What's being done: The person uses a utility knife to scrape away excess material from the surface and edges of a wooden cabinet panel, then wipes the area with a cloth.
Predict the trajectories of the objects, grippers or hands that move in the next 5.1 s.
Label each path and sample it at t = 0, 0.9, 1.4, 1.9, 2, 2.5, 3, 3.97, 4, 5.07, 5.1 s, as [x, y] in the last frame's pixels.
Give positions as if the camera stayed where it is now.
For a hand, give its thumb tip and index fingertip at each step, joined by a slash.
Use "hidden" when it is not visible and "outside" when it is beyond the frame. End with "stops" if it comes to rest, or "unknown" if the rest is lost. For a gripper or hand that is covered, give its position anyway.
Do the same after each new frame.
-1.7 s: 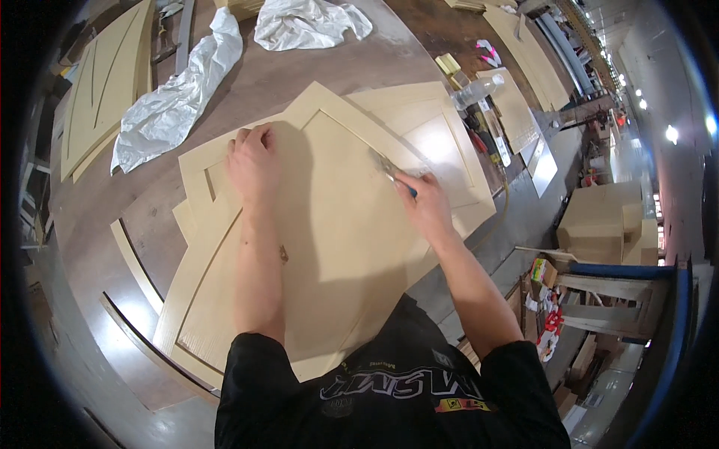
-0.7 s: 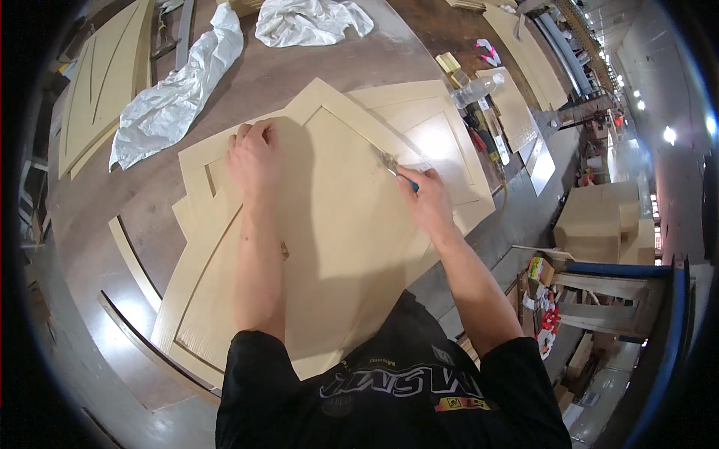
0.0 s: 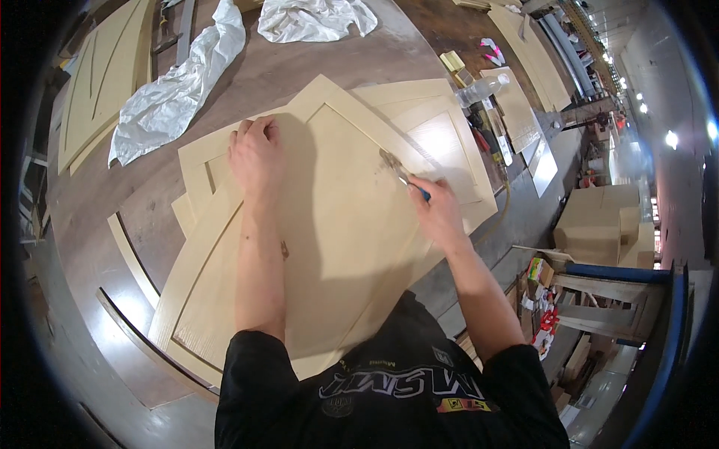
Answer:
blue utility knife: [413, 184] [409, 224] [441, 244] [445, 224] [448, 221] [449, 190] [436, 225] [420, 245] [415, 247] [428, 247] [434, 242]
left hand: [272, 125]/[271, 121] [269, 123]/[269, 120] [313, 141]/[296, 127] [376, 183]/[371, 177] [341, 205]/[338, 198] [307, 426]/[298, 429] [245, 325]/[225, 317] [207, 436]/[202, 435] [201, 425]/[197, 423] [246, 307]/[254, 302] [237, 309]/[244, 301]
right hand: [409, 191]/[411, 177] [412, 232]/[411, 215] [446, 253]/[446, 240] [451, 233]/[447, 222] [452, 228]/[447, 216] [456, 186]/[444, 175] [441, 214]/[421, 205] [423, 228]/[404, 228] [419, 231]/[400, 235] [436, 228]/[418, 230] [443, 223]/[424, 224]

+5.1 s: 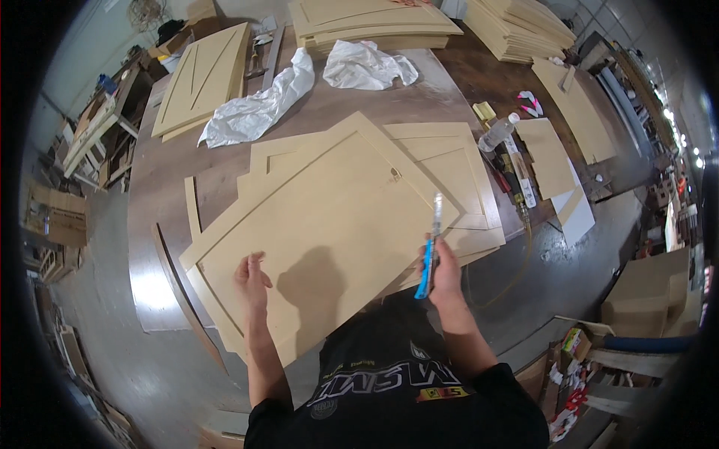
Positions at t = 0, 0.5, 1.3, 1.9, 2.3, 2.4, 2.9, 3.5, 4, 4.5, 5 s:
blue utility knife: [429, 254] [517, 206] [503, 198] [503, 201] [503, 201] [503, 201] [503, 201] [518, 200] [422, 190] [416, 202] [419, 201]
left hand: [255, 255]/[263, 255] [350, 209]/[349, 204] [405, 206]/[397, 180] [394, 191]/[390, 173] [396, 192]/[394, 179] [405, 201]/[405, 192] [394, 185]/[390, 179] [391, 181]/[389, 174] [393, 178]/[392, 168] stops
right hand: [439, 237]/[424, 236] [509, 209]/[516, 202] [498, 198]/[506, 187] [438, 192]/[441, 177] [412, 201]/[412, 184] [413, 200]/[412, 185] [468, 191]/[469, 181] [515, 204]/[516, 197] [425, 191]/[419, 177] [418, 207]/[416, 189] [417, 201]/[415, 185]

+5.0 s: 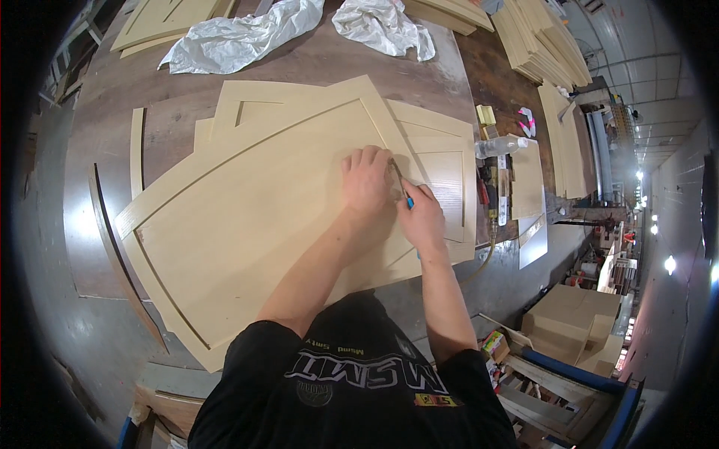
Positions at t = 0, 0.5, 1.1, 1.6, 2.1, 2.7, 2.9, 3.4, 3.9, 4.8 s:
blue utility knife: [408, 200] [413, 205] [405, 201] [407, 199] [406, 196] [406, 198] [406, 197] [406, 196] [427, 223] [428, 222]
left hand: [385, 166]/[390, 154] [385, 166]/[390, 153] [385, 161]/[390, 152] [382, 160]/[384, 152] [381, 161]/[385, 152] [383, 161]/[387, 152] [381, 161]/[385, 152] [379, 161]/[385, 152] [381, 169]/[385, 155] [378, 179]/[387, 165]
right hand: [404, 197]/[406, 178] [406, 202]/[408, 184] [401, 201]/[404, 183] [400, 199]/[402, 180] [398, 196]/[401, 177] [400, 199]/[403, 179] [397, 197]/[397, 180] [397, 195]/[400, 176] [429, 196]/[432, 183] [420, 199]/[422, 185]

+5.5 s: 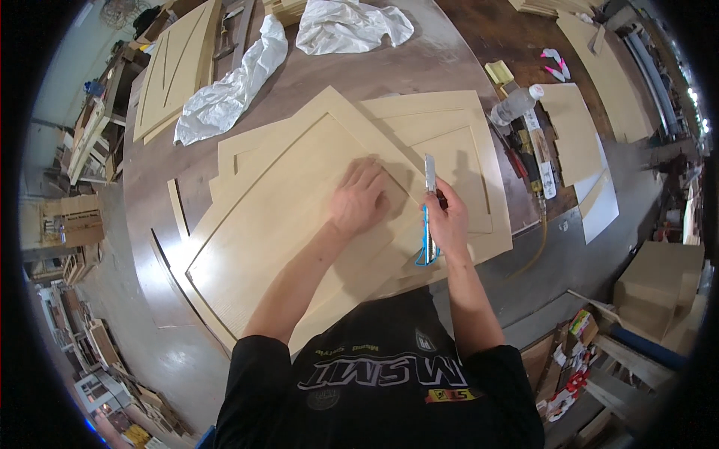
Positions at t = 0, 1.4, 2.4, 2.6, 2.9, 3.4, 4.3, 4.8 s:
blue utility knife: [429, 222] [440, 215] [521, 172] [526, 193] stops
left hand: [379, 192]/[385, 176] [387, 194]/[385, 176] [216, 273]/[204, 266] [213, 286]/[194, 282] [213, 285]/[197, 282] [190, 305]/[203, 297] [189, 321]/[169, 317] [229, 310]/[211, 305]
right hand: [427, 193]/[428, 175] [436, 191]/[437, 176] [517, 160]/[527, 146] [387, 195]/[391, 161] [288, 336]/[278, 307] [287, 339]/[275, 318] [381, 221]/[376, 208] [400, 212]/[398, 200]

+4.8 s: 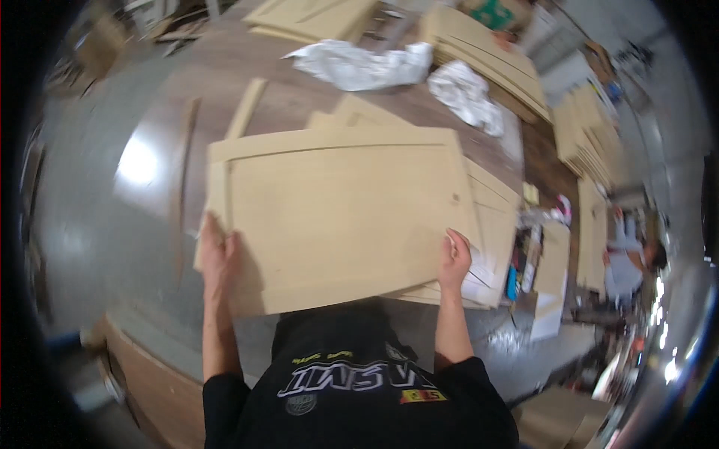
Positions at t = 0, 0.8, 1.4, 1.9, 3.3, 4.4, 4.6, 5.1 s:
blue utility knife: [512, 278] [504, 268] [425, 273] [373, 248] [283, 171] [292, 188] [291, 184] [291, 179]
beige wooden cabinet door panel: [343, 216] [343, 216] [343, 216] [358, 210] [348, 204] [360, 199] stops
left hand: [232, 232]/[210, 214] [245, 207]/[248, 208] [337, 251]/[323, 220] [235, 247]/[255, 265] [254, 163]/[233, 154] [268, 180]/[242, 168] stops
right hand: [445, 239]/[449, 230] [505, 273]/[511, 266] [423, 259]/[411, 263] [371, 234]/[360, 244] [288, 178]/[283, 166] [295, 186]/[293, 176] stops

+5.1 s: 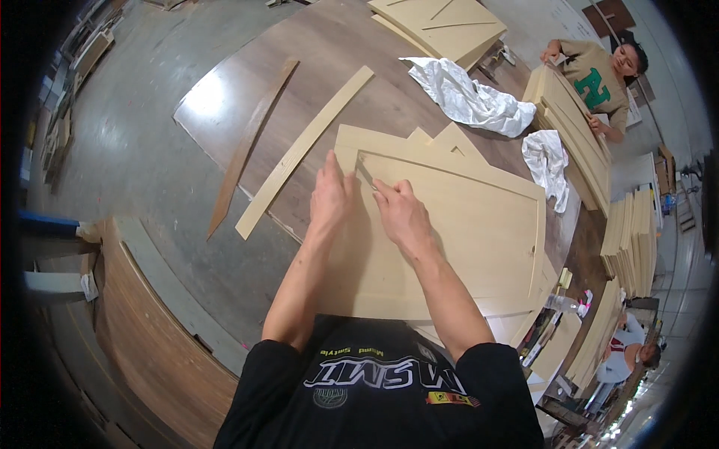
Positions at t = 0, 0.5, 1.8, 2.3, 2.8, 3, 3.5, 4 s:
blue utility knife: [374, 186] [378, 184] [381, 193] [382, 190] [383, 182] [389, 177] [384, 188] [382, 186]
right hand: [378, 198]/[378, 185] [382, 192]/[382, 181] [385, 200]/[384, 190] [386, 194]/[384, 182] [391, 187]/[389, 176] [394, 189]/[393, 179] [393, 197]/[391, 187] [388, 194]/[386, 185]

